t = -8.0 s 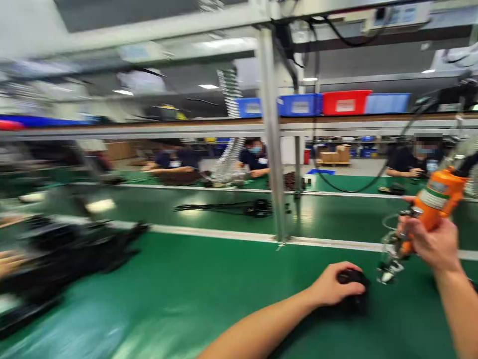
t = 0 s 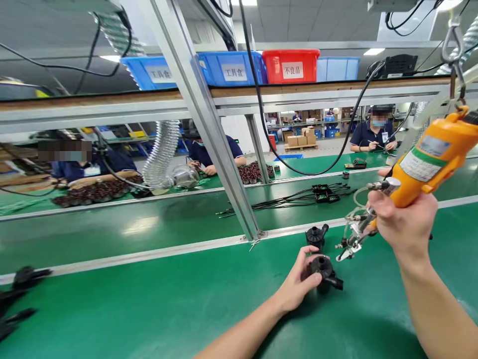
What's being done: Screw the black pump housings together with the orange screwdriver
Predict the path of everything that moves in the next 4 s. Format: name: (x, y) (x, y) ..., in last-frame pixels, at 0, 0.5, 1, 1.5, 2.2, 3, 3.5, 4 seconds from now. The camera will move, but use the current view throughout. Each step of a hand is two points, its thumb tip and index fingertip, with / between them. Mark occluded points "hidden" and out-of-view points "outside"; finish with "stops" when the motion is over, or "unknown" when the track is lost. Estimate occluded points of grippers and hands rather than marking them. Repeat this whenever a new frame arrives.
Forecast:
orange electric screwdriver: (418, 172) (388, 173) (373, 175) (355, 181) (399, 173) (369, 180) (356, 183) (401, 171)
black pump housing: (323, 273) (321, 275) (324, 271) (321, 271) (320, 282) (321, 283) (322, 284) (321, 278)
left hand: (324, 278)/(321, 257) (334, 282)/(324, 259) (335, 282)/(325, 259) (332, 284)/(321, 262) (325, 282)/(318, 254) (327, 283)/(320, 255) (329, 285)/(318, 261) (333, 287)/(323, 261)
right hand: (360, 193)/(377, 181) (346, 198)/(360, 183) (330, 202)/(347, 191) (321, 204)/(338, 192) (349, 200)/(360, 185) (323, 208)/(343, 193) (320, 211)/(336, 199) (351, 200)/(367, 183)

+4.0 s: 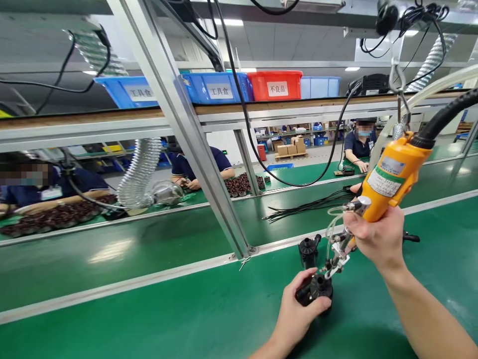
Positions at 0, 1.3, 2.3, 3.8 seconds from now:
orange electric screwdriver: (385, 182) hidden (377, 184) (362, 182)
black pump housing: (317, 292) (354, 256) hidden hidden
black pump housing: (308, 252) (308, 252) (324, 290) (321, 281)
left hand: (330, 302)/(318, 274) (317, 272)/(301, 248) (326, 297)/(319, 268) (329, 285)/(322, 269)

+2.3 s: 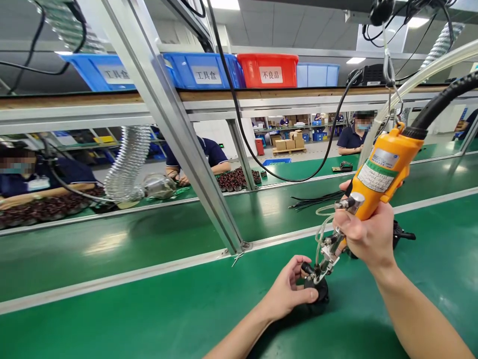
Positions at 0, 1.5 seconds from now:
orange electric screwdriver: (375, 182) (359, 179)
black pump housing: (316, 290) (314, 280)
left hand: (319, 297)/(313, 267) (322, 285)/(315, 268)
right hand: (330, 214)/(344, 193) (320, 208)/(337, 196)

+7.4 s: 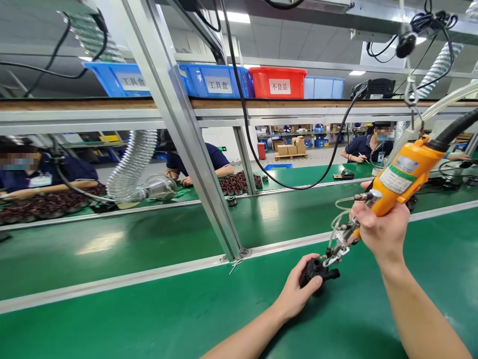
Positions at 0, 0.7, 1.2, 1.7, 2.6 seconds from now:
orange electric screwdriver: (394, 183) (348, 187) (409, 181) (373, 188) (394, 181)
left hand: (322, 280)/(319, 258) (324, 279)/(322, 261) (317, 282)/(307, 265) (320, 281)/(315, 253) (313, 272)/(303, 259)
right hand: (351, 203)/(365, 191) (316, 214)/(333, 207) (357, 198)/(375, 186) (334, 212)/(348, 194) (346, 201)/(364, 188)

